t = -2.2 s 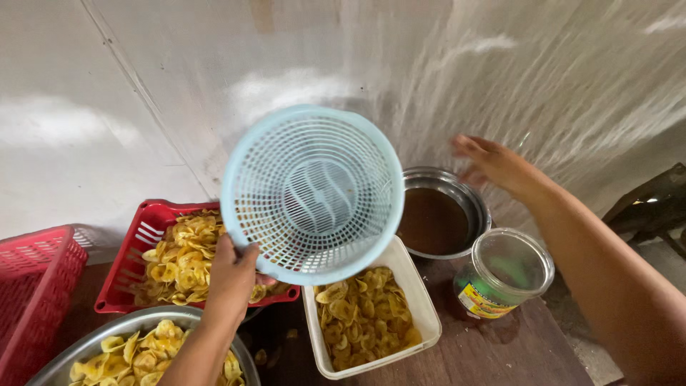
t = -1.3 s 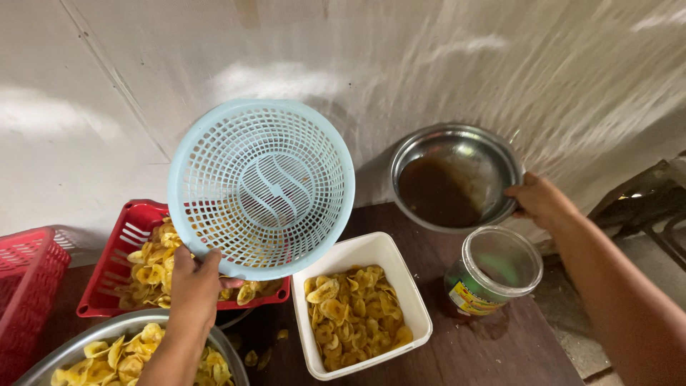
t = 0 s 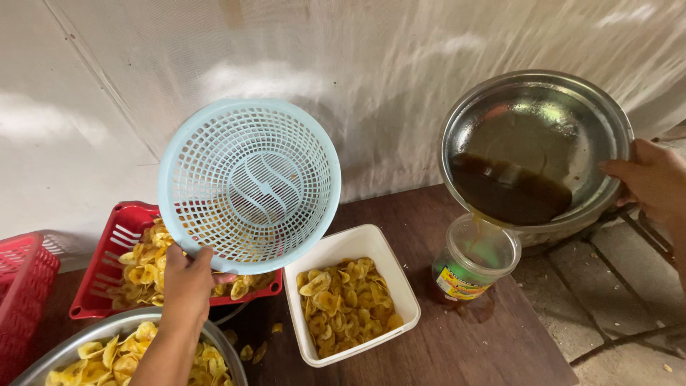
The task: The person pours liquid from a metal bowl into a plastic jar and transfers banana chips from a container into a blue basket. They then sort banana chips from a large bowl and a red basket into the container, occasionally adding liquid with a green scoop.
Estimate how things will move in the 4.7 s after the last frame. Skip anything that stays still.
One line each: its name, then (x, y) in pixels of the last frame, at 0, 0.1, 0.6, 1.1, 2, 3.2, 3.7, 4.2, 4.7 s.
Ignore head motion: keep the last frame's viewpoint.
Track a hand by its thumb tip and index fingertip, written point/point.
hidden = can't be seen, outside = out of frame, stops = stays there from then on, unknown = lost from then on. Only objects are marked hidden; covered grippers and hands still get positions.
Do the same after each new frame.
light blue plastic colander basket: (252, 186) (251, 186) (253, 187) (252, 186) (250, 186) (253, 186) (362, 167) (395, 179) (398, 191)
small steel bowl: (535, 151) (536, 151) (542, 150) (544, 144) (555, 142) (510, 162) (419, 221) (414, 243) (414, 243)
left hand: (209, 247)/(202, 243) (209, 247)/(201, 243) (209, 247)/(202, 243) (209, 247)/(202, 240) (208, 247)/(200, 241) (209, 247)/(205, 241) (304, 201)/(303, 196) (343, 199)/(340, 197) (347, 199)/(348, 202)
right hand: (605, 167)/(606, 160) (607, 167)/(609, 162) (613, 166)/(613, 161) (617, 160)/(616, 154) (634, 171)/(627, 179) (559, 196)/(557, 194) (443, 212)/(445, 219) (548, 170)/(538, 161) (400, 299)/(396, 277)

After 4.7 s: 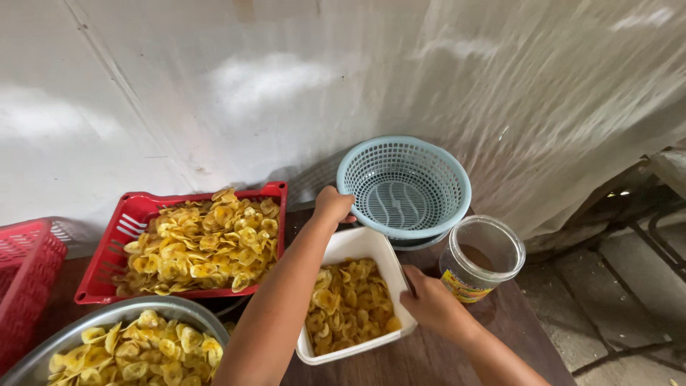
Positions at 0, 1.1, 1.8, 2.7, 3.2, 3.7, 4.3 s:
light blue plastic colander basket: (403, 189) (395, 203) (395, 203) (404, 206) (397, 208) stops
white square plastic cracker tub: (352, 294) (457, 136) (423, 135) (412, 140) (420, 138) (414, 143) (412, 145)
batch of syrup-coated banana chips: (349, 305) (463, 149) (393, 221) stops
left hand: (352, 197)/(352, 200) (304, 308)/(312, 299) (294, 331)/(294, 319) (375, 225)/(364, 219) (300, 242)/(297, 229) (254, 199)/(250, 191) (205, 221)/(195, 206)
right hand: (404, 294)/(400, 273) (495, 141)/(504, 94) (407, 181)/(392, 144) (409, 189)/(388, 158) (418, 183)/(394, 149) (423, 188)/(395, 152) (435, 180)/(405, 146)

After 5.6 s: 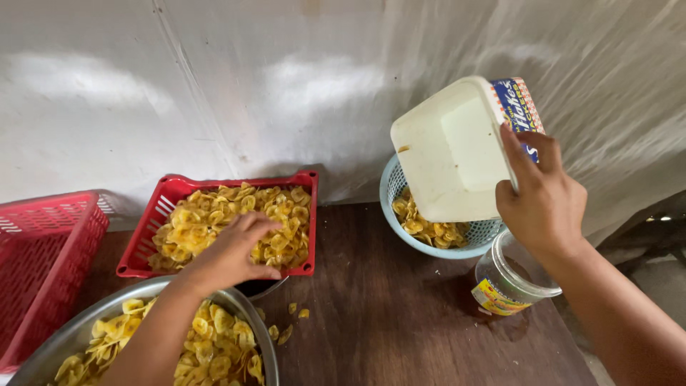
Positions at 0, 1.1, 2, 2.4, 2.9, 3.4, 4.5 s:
white square plastic cracker tub: (464, 148) (374, 299) (368, 298) stops
left hand: (279, 268)/(281, 218) (114, 381)/(77, 362) (180, 313)/(179, 305) (175, 252)/(175, 238) (192, 302)/(175, 292) (206, 365)/(196, 339) (222, 244)/(221, 232)
right hand: (512, 181)/(504, 128) (431, 308)/(430, 268) outside outside outside (241, 320)/(225, 307) (222, 376)/(221, 371)

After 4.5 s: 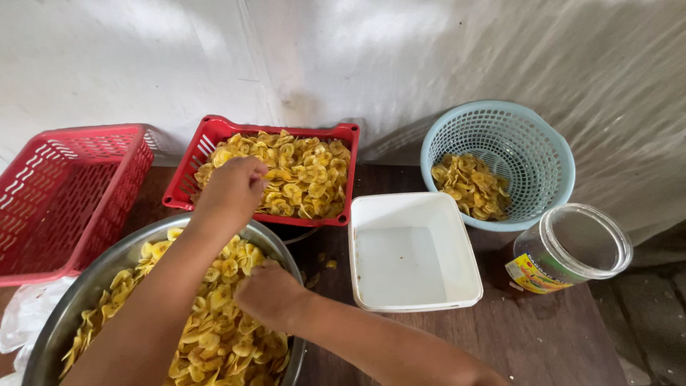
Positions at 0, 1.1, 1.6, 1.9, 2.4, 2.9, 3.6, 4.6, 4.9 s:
single banana chip: hidden (294, 261) (387, 251) (410, 289) (410, 289) (410, 289) (410, 289) (410, 289) hidden
single banana chip: hidden hidden (266, 244) (296, 226) (400, 260) (426, 271) (426, 271) (426, 271) hidden
small handful of banana chips: hidden hidden hidden hidden hidden hidden (241, 313) (327, 225) (400, 263)
left hand: (265, 183)/(265, 171) (268, 275)/(263, 268) (258, 257)/(254, 252) (289, 242)/(286, 237) (342, 256)/(357, 231) (247, 349)/(235, 276) (254, 337)/(258, 287) (337, 241)/(334, 223) (386, 241)/(376, 217)
right hand: (258, 306)/(257, 302) (299, 258)/(285, 252) (389, 239)/(375, 238) (372, 238)/(357, 236) (391, 242)/(382, 232) (320, 279)/(318, 253) (317, 305)/(304, 281) (346, 312)/(353, 292) (368, 326)/(370, 291)

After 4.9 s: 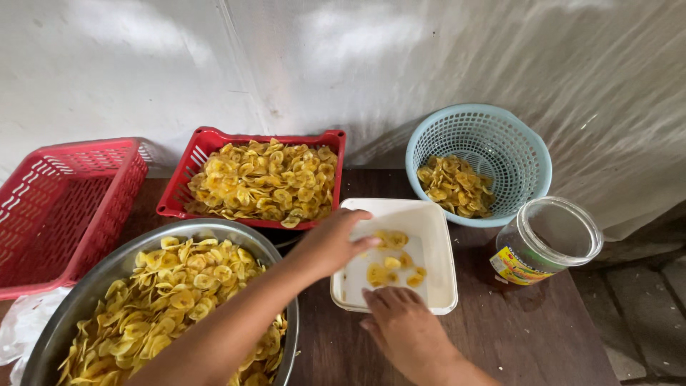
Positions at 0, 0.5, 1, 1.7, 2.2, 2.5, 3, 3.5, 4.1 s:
large handful of banana chips: hidden hidden (204, 337) (204, 325) (352, 238) (391, 266) stops
large handful of banana chips: hidden hidden hidden hidden hidden hidden (216, 322) (225, 322) (220, 299)
left hand: (379, 240)/(370, 217) (166, 366)/(156, 310) (191, 382)/(189, 314) (212, 341)/(201, 295) (354, 259)/(347, 207) (379, 243)/(372, 204) (215, 355)/(193, 286) (236, 349)/(223, 282) (220, 315)/(219, 279)
right hand: (364, 323)/(365, 288) (258, 383)/(252, 318) outside/(219, 312) (221, 366)/(207, 292) (359, 281)/(356, 209) (412, 270)/(395, 226) (259, 339)/(241, 280) (257, 341)/(229, 284) (232, 326)/(223, 268)

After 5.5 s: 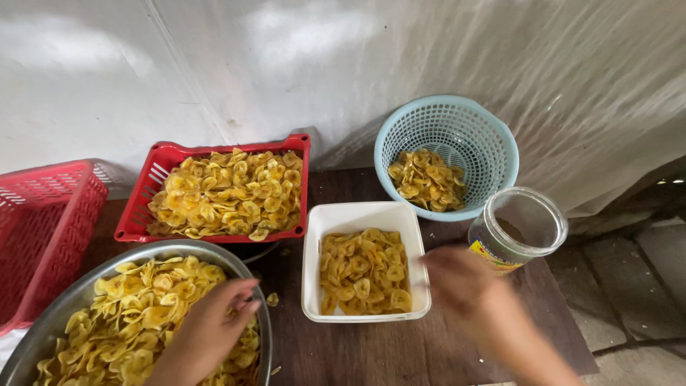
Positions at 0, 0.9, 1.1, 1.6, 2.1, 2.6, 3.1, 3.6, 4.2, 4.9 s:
white square plastic cracker tub: (364, 261) (388, 264) (388, 266) (393, 268) (406, 268) stops
green plastic scoop: hidden hidden (494, 239) (515, 224) (534, 218) (457, 252) (450, 242) (542, 220) (502, 236) (529, 222)
left hand: (256, 309)/(251, 287) (343, 276)/(314, 243) (343, 278)/(316, 247) (351, 280)/(326, 245) (360, 278)/(337, 244) (360, 280)/(340, 245) (360, 280)/(340, 247) (259, 246)/(265, 235) (244, 223)/(243, 219) (190, 192)/(180, 174)
right hand: (429, 291)/(420, 262) (515, 244)/(503, 241) (517, 238)/(495, 233) (573, 226)/(554, 223) (610, 238)/(588, 227) (502, 273)/(490, 250) (510, 272)/(497, 245) (603, 230)/(592, 210) (526, 231)/(510, 222) (597, 228)/(580, 220)

